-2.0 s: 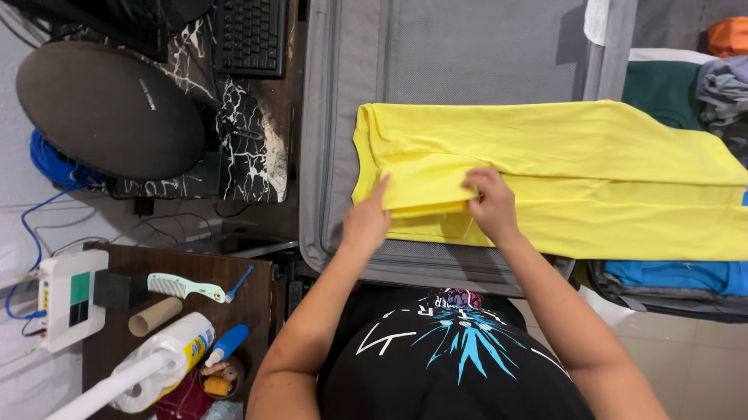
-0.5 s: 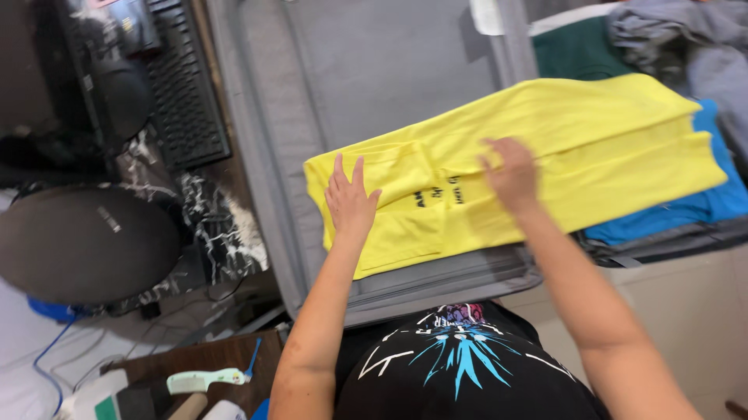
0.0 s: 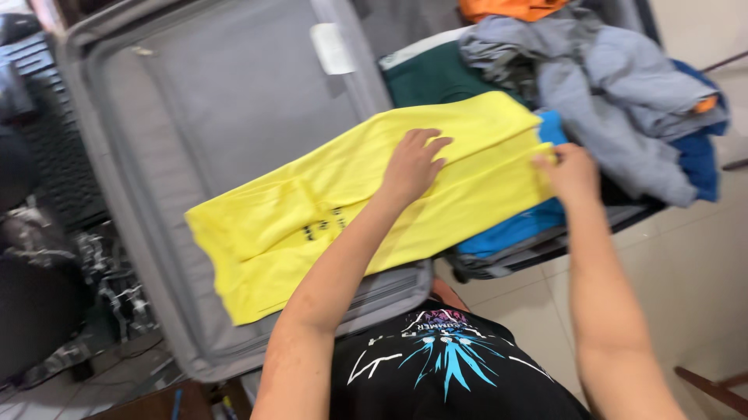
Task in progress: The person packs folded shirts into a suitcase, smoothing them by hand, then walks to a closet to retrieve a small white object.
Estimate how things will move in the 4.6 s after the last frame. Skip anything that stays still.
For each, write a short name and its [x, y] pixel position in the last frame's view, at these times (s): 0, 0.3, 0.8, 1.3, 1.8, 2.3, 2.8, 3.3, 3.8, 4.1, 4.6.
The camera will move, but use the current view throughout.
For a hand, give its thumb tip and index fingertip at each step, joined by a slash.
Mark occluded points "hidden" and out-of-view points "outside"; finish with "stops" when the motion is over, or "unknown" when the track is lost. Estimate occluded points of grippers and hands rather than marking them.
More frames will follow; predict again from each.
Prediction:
yellow T-shirt: [368, 201] [370, 200] [379, 190] [407, 200] [339, 212] [327, 216] [322, 218] [328, 217] [300, 233] [262, 255] [275, 244]
left hand: [439, 160]/[443, 137] [477, 103]/[457, 101] [503, 85]/[495, 78] [463, 87]/[475, 87] [345, 168]/[322, 147] [344, 184]/[316, 153] [341, 197]/[312, 167] [419, 158]/[407, 117] [367, 160]/[344, 119] [227, 248]/[207, 211] [217, 257]/[203, 229]
right hand: [537, 159]/[553, 155] [527, 167]/[547, 160] [553, 157]/[550, 151] [539, 188]/[521, 156] [366, 252]/[364, 203] [352, 260]/[348, 211] [350, 266]/[348, 222] [425, 220]/[438, 216] [373, 261]/[367, 206] [275, 302]/[256, 251] [316, 249]/[332, 219]

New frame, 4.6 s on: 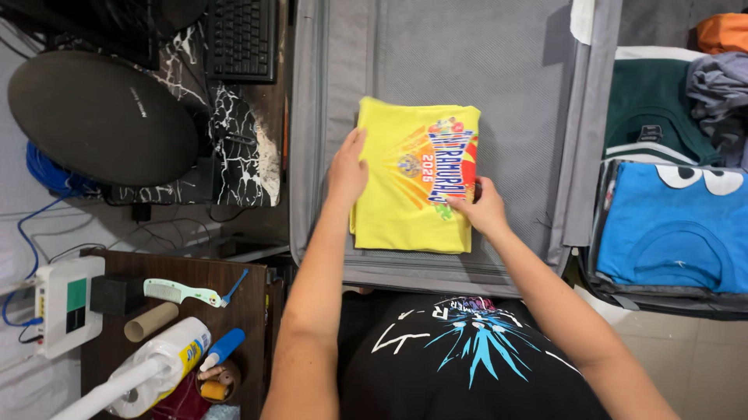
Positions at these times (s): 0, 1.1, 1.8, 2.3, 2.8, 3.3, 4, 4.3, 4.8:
yellow T-shirt: [416, 176] [454, 144] [451, 144] [452, 154] [453, 154] [452, 150] [450, 165] stops
left hand: [361, 162]/[365, 129] [379, 198]/[396, 189] [387, 155]/[376, 158] [389, 163]/[377, 159] [397, 157]/[384, 153] [401, 169]/[388, 160] [395, 153]/[382, 157] [390, 133]/[385, 133] [404, 153]/[384, 147]
right hand: [449, 199]/[472, 178] [490, 226]/[482, 200] [505, 156]/[513, 158] [510, 174]/[512, 180] [508, 161]/[506, 163] [500, 178]/[517, 169] [513, 157]/[520, 171] [525, 142]/[528, 156] [490, 172]/[515, 175]

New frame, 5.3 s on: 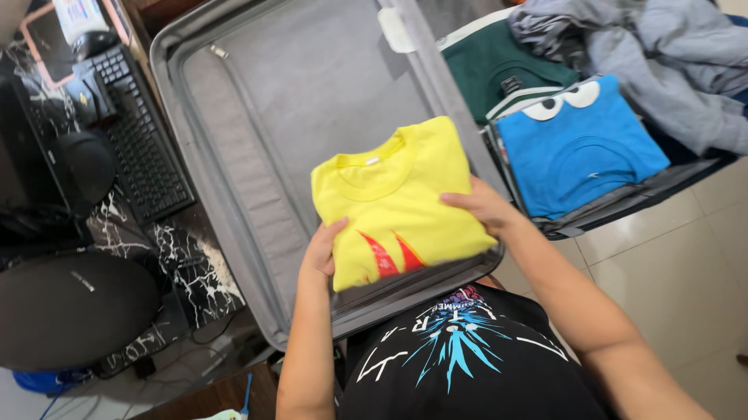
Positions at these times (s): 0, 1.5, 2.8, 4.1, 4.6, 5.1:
yellow T-shirt: [403, 204] [687, 141] [563, 142] [563, 142] [567, 136] [581, 132]
bundle of gray, orange and navy clothes: [654, 64] [654, 64] [613, 56] [318, 88] [308, 112] [308, 112]
left hand: [346, 219]/[352, 205] [569, 155]/[566, 126] [599, 81]/[590, 14] [375, 176]/[322, 166] [521, 132]/[494, 105] [527, 142]/[514, 123]
right hand: [444, 198]/[434, 179] outside/[674, 96] [621, 37]/outside [424, 101]/[401, 67] [574, 90]/[559, 66] [602, 78]/[582, 61]

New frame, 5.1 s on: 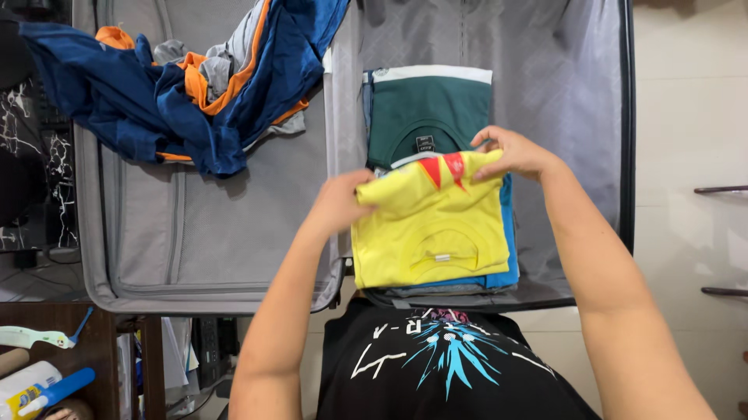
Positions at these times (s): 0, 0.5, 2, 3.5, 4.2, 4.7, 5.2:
yellow T-shirt: [430, 222] [436, 209] [432, 112] [694, 119] hidden hidden hidden
left hand: [375, 211]/[373, 187] [386, 213]/[370, 186] [381, 162]/[361, 132] outside outside outside outside
right hand: [478, 179]/[474, 153] [493, 188]/[482, 174] [504, 170]/[523, 133] outside outside outside outside

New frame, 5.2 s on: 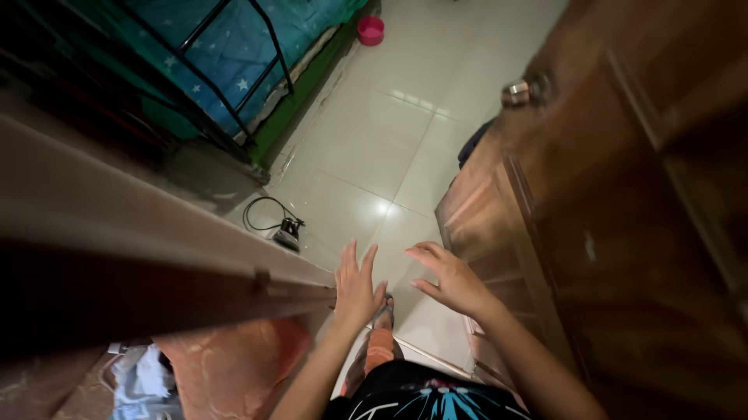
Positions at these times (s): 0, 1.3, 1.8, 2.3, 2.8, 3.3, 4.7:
teal plastic drawer: hidden [629, 161] [629, 161] [629, 161] [629, 161] [625, 167] [634, 125]
left hand: [384, 284]/[372, 246] outside outside outside [615, 13]/[643, 6] [602, 52]/[623, 48] [621, 51]/[646, 45]
right hand: [413, 283]/[408, 250] outside [562, 12]/[584, 6] [654, 60]/[660, 78] [655, 130]/[647, 137] [638, 164]/[641, 171] [638, 112]/[650, 114]

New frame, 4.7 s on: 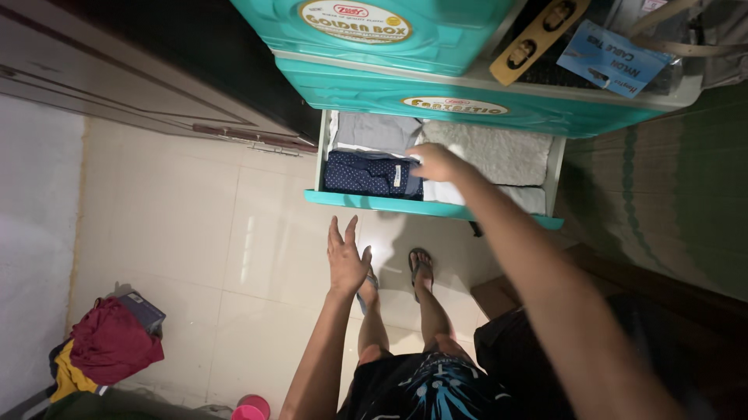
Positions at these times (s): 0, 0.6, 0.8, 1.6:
teal plastic drawer: [435, 181] [435, 187] [437, 167] [421, 142]
left hand: [370, 250]/[354, 217] [377, 207]/[375, 206] [378, 190]/[382, 184] [331, 238]/[305, 213]
right hand: [415, 177]/[408, 155] [473, 216]/[463, 218] [486, 200]/[472, 199] [397, 193]/[396, 162]

